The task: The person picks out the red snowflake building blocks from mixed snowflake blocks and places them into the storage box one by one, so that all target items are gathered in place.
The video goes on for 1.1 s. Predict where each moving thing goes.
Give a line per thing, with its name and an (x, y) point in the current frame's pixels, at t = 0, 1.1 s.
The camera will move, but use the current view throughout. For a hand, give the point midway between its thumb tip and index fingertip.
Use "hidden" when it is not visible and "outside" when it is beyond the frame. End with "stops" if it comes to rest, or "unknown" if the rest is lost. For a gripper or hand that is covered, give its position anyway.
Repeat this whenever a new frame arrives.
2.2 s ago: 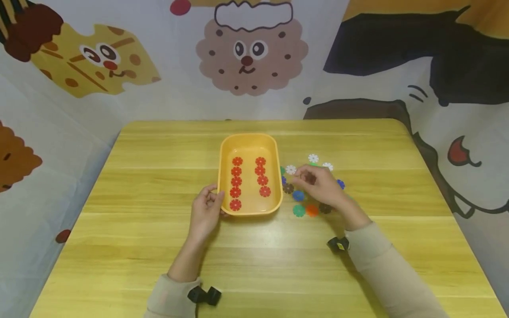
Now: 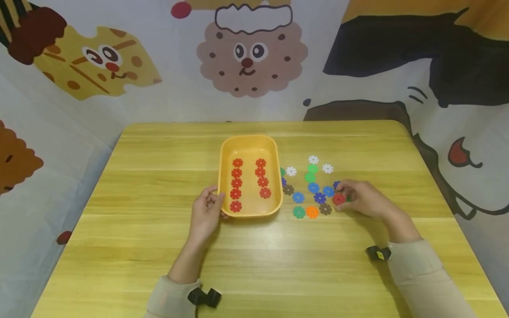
red snowflake block: (339, 200) (309, 188)
right hand: (338, 202) (309, 193)

